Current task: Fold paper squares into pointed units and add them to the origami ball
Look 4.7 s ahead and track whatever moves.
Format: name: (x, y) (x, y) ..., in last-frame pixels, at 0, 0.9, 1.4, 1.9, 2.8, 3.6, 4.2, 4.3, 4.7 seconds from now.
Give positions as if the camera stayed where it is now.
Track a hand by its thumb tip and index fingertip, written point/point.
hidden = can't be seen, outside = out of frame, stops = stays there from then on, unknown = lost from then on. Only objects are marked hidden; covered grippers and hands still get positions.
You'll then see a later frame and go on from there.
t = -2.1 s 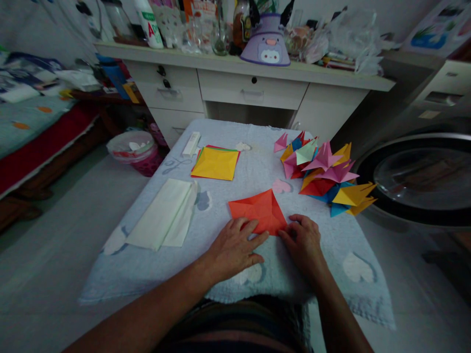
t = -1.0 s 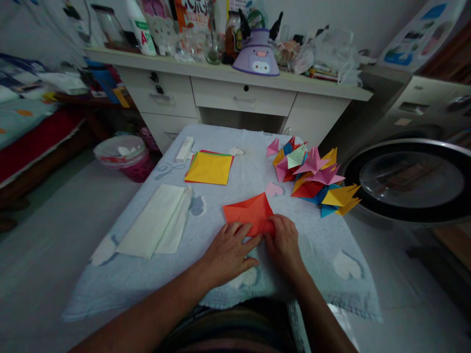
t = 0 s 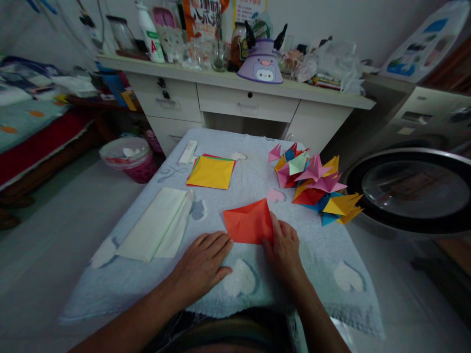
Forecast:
red-orange paper square: (251, 223) (253, 224) (253, 224) (253, 224) (257, 222) (253, 216) (250, 215) (250, 213) (249, 209)
left hand: (230, 268)/(234, 245) (227, 263)/(232, 245) (226, 262)/(232, 245) (222, 260)/(230, 246) (234, 234)/(239, 237) (229, 226)/(230, 223) (223, 223)/(227, 220) (224, 221)/(228, 218) (229, 213)/(226, 215)
right hand: (268, 237)/(271, 213) (276, 238)/(284, 216) (284, 240)/(288, 219) (292, 244)/(294, 224) (288, 244)/(288, 231) (284, 216)/(281, 205) (271, 204)/(273, 198) stops

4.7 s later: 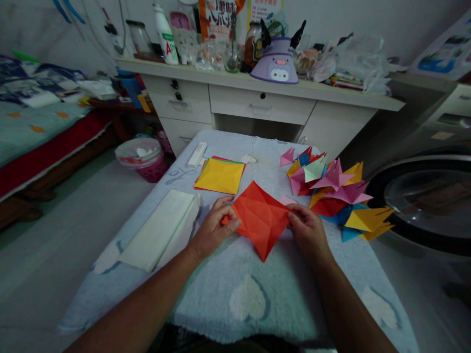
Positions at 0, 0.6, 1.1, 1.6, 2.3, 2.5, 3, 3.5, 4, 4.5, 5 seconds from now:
red-orange paper square: (260, 218) (262, 222) (256, 215) (252, 218) (245, 228) (244, 227) (247, 229) (249, 216) (251, 215) (251, 216) (247, 214)
left hand: (238, 221)/(235, 223) (234, 214)/(239, 211) (228, 217)/(239, 204) (230, 225)/(245, 216) (228, 229)/(244, 221) (223, 225)/(236, 220) (228, 232)/(239, 233) (234, 225)/(232, 227) (231, 218)/(231, 211) (233, 220)/(236, 220) (243, 240)/(249, 232)
right hand: (286, 213)/(286, 208) (293, 214)/(292, 210) (283, 223)/(277, 214) (277, 229)/(268, 212) (273, 233)/(257, 219) (272, 234)/(256, 222) (265, 246)/(254, 231) (268, 230)/(263, 228) (269, 223)/(272, 215) (271, 222)/(268, 221) (259, 236)/(247, 232)

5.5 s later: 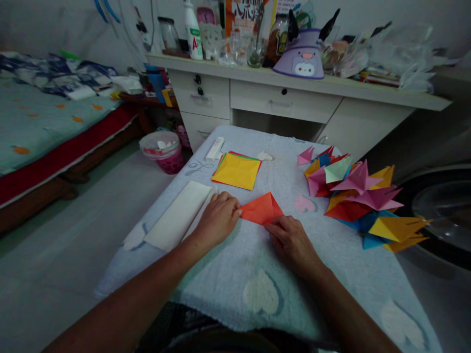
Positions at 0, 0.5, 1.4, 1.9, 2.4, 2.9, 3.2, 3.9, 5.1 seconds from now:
red-orange paper square: (261, 210) (261, 211) (261, 209) (262, 209) (261, 210) (261, 209) (262, 209) (265, 213) (276, 205)
left hand: (239, 211)/(239, 211) (237, 211)/(232, 212) (262, 247)/(260, 222) (261, 250)/(251, 220) (259, 249)/(247, 218) (256, 239)/(256, 220) (256, 243)/(254, 220) (250, 243)/(238, 217) (248, 205)/(245, 207)
right hand: (272, 234)/(265, 232) (272, 233)/(264, 229) (271, 234)/(263, 228) (272, 234)/(264, 228) (272, 234)/(264, 227) (263, 240)/(258, 222) (268, 241)/(263, 225) (295, 251)/(291, 235) (301, 218)/(301, 220)

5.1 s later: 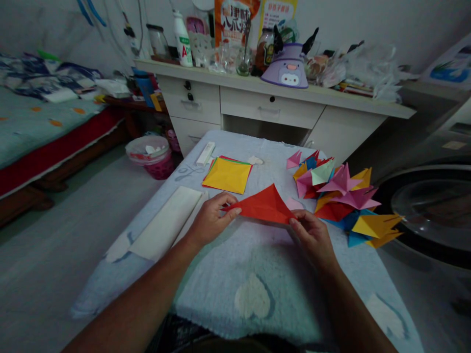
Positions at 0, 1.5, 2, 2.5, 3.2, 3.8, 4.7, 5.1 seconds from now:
red-orange paper square: (266, 208) (251, 227) (253, 229) (256, 225) (255, 221) (252, 221) (248, 228) (247, 227)
left hand: (239, 209)/(236, 211) (235, 217)/(240, 214) (237, 221)/(243, 212) (235, 218)/(239, 210) (232, 220)/(240, 209) (235, 219)/(239, 219) (248, 226)/(249, 227) (244, 224)/(245, 225)
right hand: (290, 220)/(290, 221) (263, 236)/(256, 223) (267, 234)/(263, 217) (277, 231)/(278, 215) (276, 229)/(270, 226) (277, 234)/(269, 228) (257, 226)/(253, 211) (261, 225)/(261, 208)

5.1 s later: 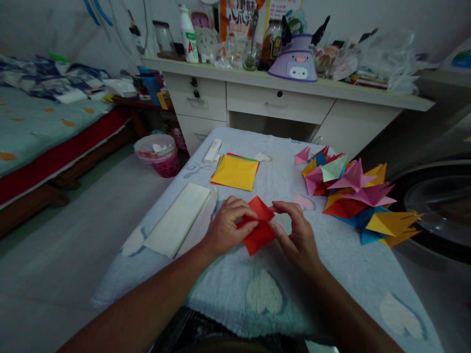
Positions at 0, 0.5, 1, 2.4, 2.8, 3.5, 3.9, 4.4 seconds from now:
red-orange paper square: (258, 224) (254, 218) (259, 220) (261, 214) (264, 216) (269, 228) (266, 221) (265, 215)
left hand: (255, 220)/(256, 222) (252, 213)/(247, 215) (256, 218)/(252, 218) (259, 217)/(253, 218) (266, 226)/(262, 223) (266, 221)/(260, 230) (262, 218)/(260, 217) (257, 222)/(259, 206)
right hand: (273, 222)/(272, 205) (257, 237)/(256, 215) (258, 232)/(257, 225) (269, 217)/(269, 220) (267, 219)/(264, 220) (276, 215)/(278, 221) (270, 218)/(267, 218) (272, 218)/(278, 200)

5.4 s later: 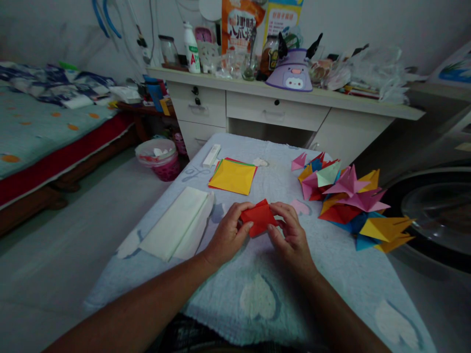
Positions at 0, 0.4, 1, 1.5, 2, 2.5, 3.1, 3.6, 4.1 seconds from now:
left hand: (250, 224)/(254, 208) (250, 226)/(249, 217) (253, 227)/(260, 223) (251, 223)/(255, 215) (251, 223)/(255, 212) stops
right hand: (271, 226)/(269, 208) (271, 225)/(270, 224) (271, 227)/(271, 228) (276, 221)/(281, 210) (273, 225)/(271, 211) (271, 228)/(267, 214) (270, 229)/(262, 224) (270, 231)/(268, 214) (270, 231)/(262, 228)

